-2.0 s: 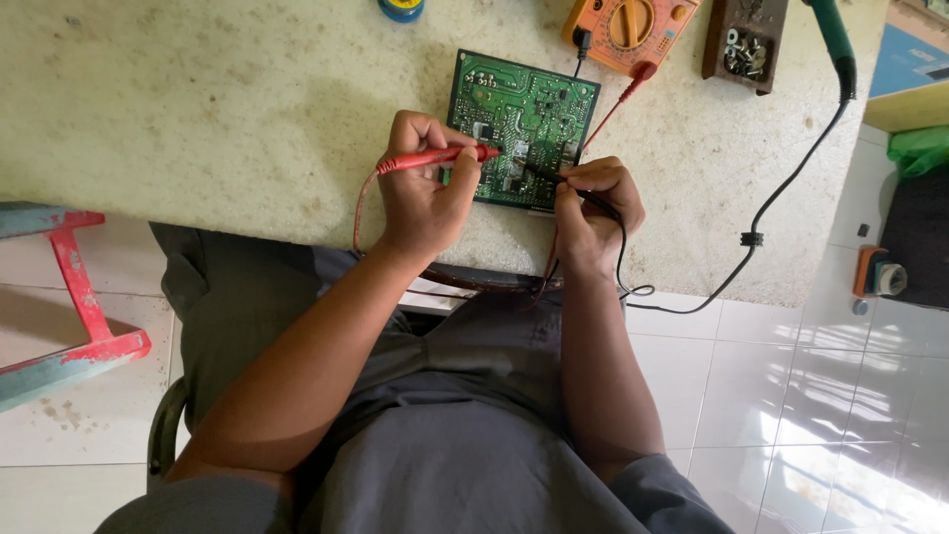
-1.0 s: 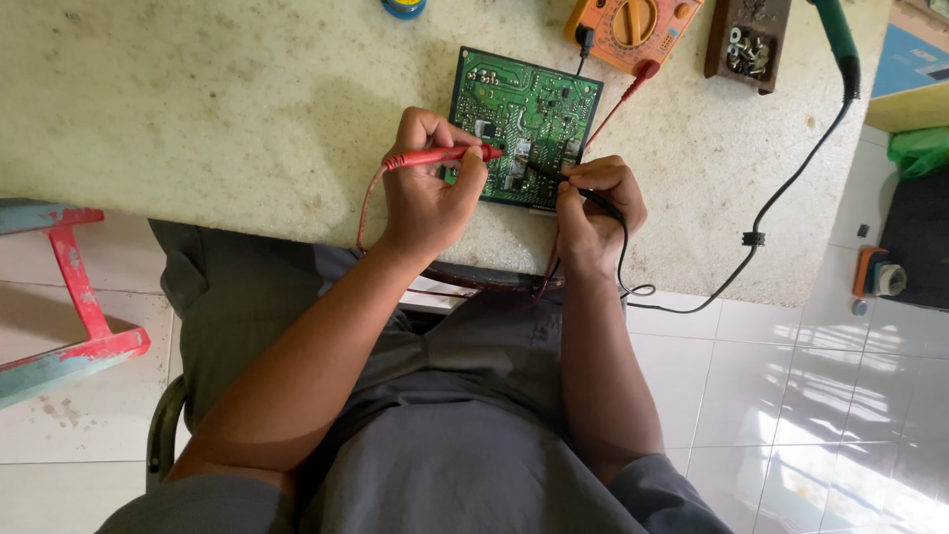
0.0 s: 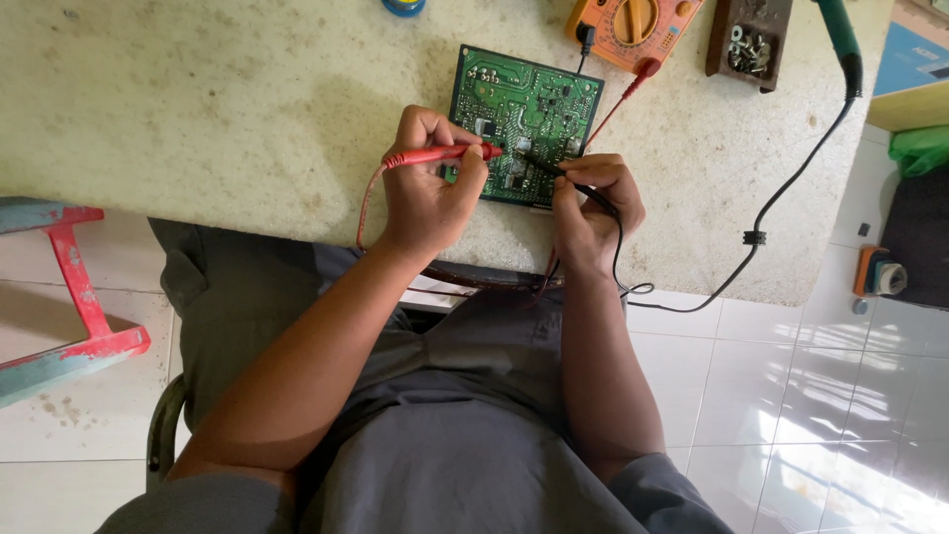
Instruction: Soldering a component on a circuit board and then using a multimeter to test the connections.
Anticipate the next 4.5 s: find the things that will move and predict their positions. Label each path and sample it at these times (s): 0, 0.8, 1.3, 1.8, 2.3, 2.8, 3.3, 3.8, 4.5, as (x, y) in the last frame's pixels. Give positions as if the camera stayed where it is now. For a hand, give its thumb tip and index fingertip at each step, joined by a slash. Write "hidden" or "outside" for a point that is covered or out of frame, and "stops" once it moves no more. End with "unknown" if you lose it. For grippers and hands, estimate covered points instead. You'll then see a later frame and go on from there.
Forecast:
black multimeter probe: (566, 178) (567, 177) (567, 177) (569, 174) (569, 174) (567, 174) (574, 176) (595, 176) (561, 206)
right hand: (561, 175)/(571, 181) (560, 175)/(572, 181) (561, 174)/(572, 182) (563, 172)/(574, 178) (563, 172)/(573, 177) (562, 172)/(572, 178) (567, 173)/(580, 181) (600, 177)/(590, 193) (547, 192)/(554, 213)

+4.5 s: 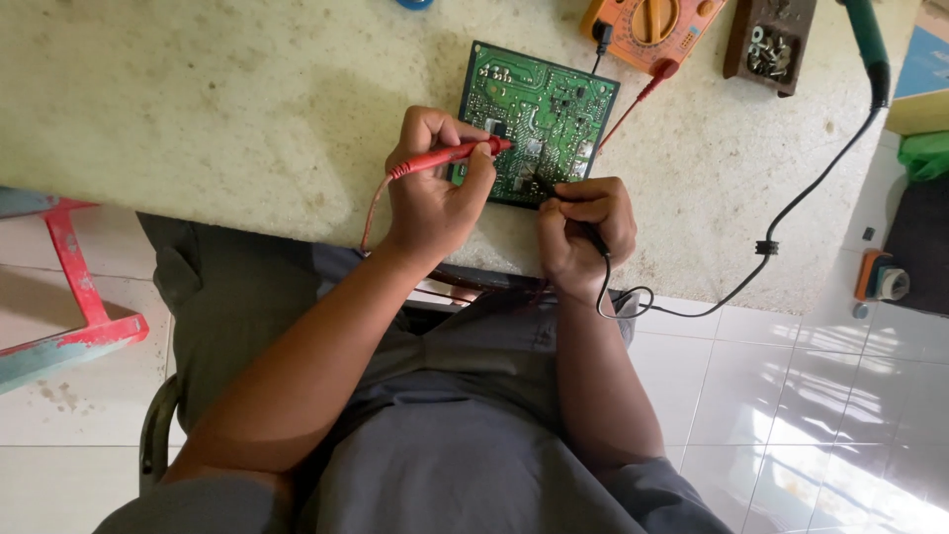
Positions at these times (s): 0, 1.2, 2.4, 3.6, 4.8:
red multimeter probe: (451, 154) (433, 169) (450, 191) stops
left hand: (483, 147)/(456, 146) (468, 157)/(443, 165) (474, 178)/(457, 195) stops
right hand: (558, 196)/(565, 219) (554, 193)/(560, 216) (555, 195)/(560, 216) (538, 202)/(547, 225) (539, 202)/(547, 223)

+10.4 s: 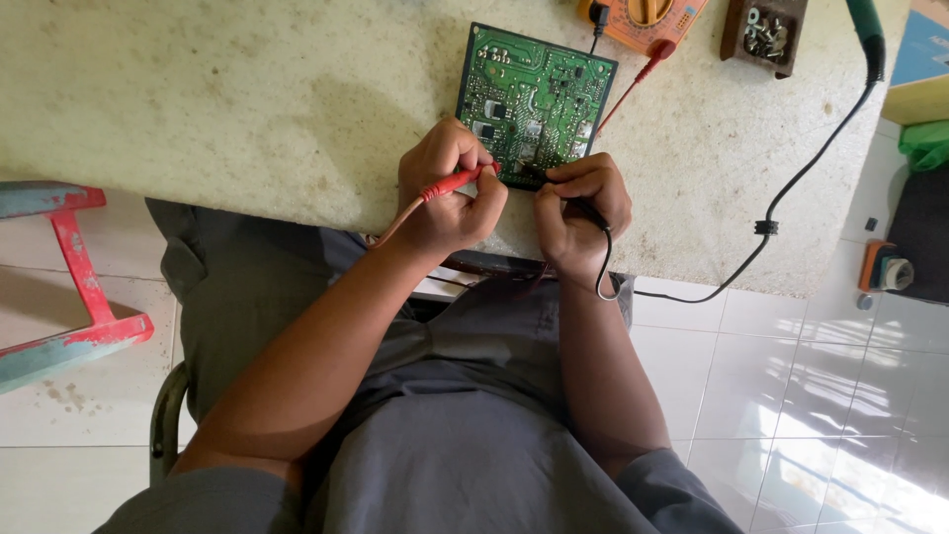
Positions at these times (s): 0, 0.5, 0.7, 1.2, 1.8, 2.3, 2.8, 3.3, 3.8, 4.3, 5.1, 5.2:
right hand: (549, 182)/(560, 200) (551, 184)/(561, 201) (551, 182)/(562, 201) (549, 182)/(560, 200) (552, 187)/(559, 208) (542, 192)/(550, 215) (540, 190)/(549, 211) (543, 190)/(551, 209) (542, 191)/(551, 206) (541, 191)/(551, 209) (555, 198)/(567, 214) (551, 198)/(563, 215)

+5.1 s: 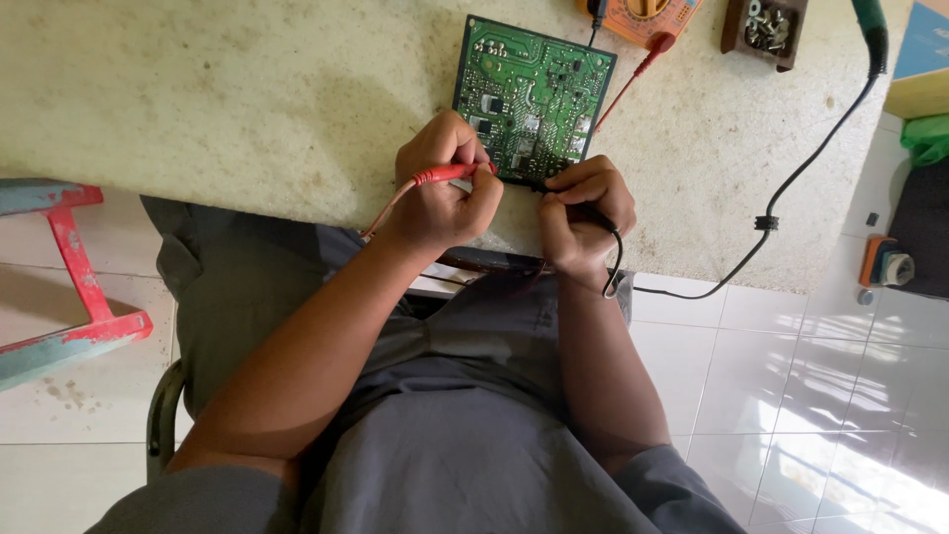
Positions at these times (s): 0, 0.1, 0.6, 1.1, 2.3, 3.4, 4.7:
red multimeter probe: (452, 172) (453, 171) (453, 172) (451, 173) (451, 171) (451, 170) (425, 169)
left hand: (476, 163)/(463, 175) (476, 162)/(463, 174) (477, 162)/(462, 174) (475, 163)/(460, 177) (472, 164)/(462, 174) (474, 164)/(461, 174) (451, 161)/(440, 173)

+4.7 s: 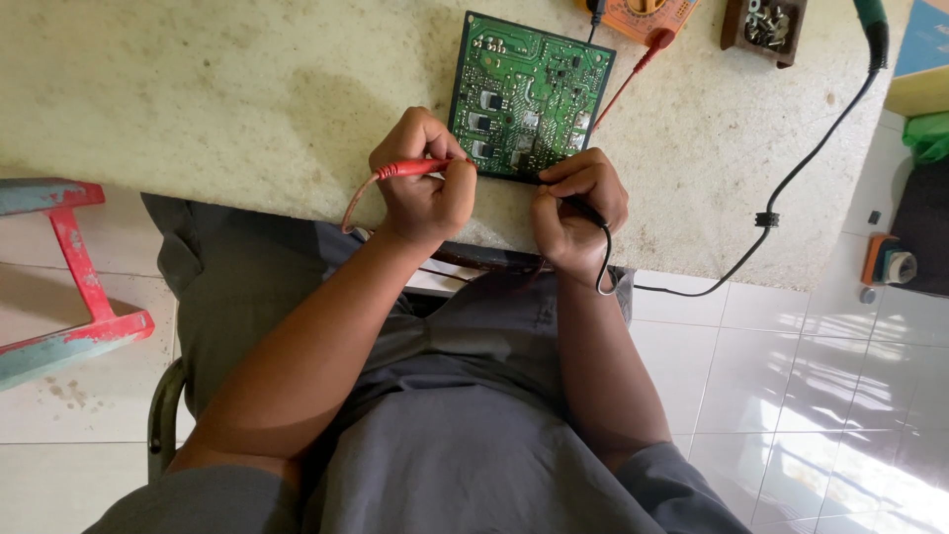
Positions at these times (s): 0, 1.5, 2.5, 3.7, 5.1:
black multimeter probe: (565, 199) (564, 198) (547, 196) stops
right hand: (545, 186)/(558, 202) (545, 187)/(556, 202) (527, 186)/(530, 199) (524, 181)/(531, 198) (519, 184)/(522, 200)

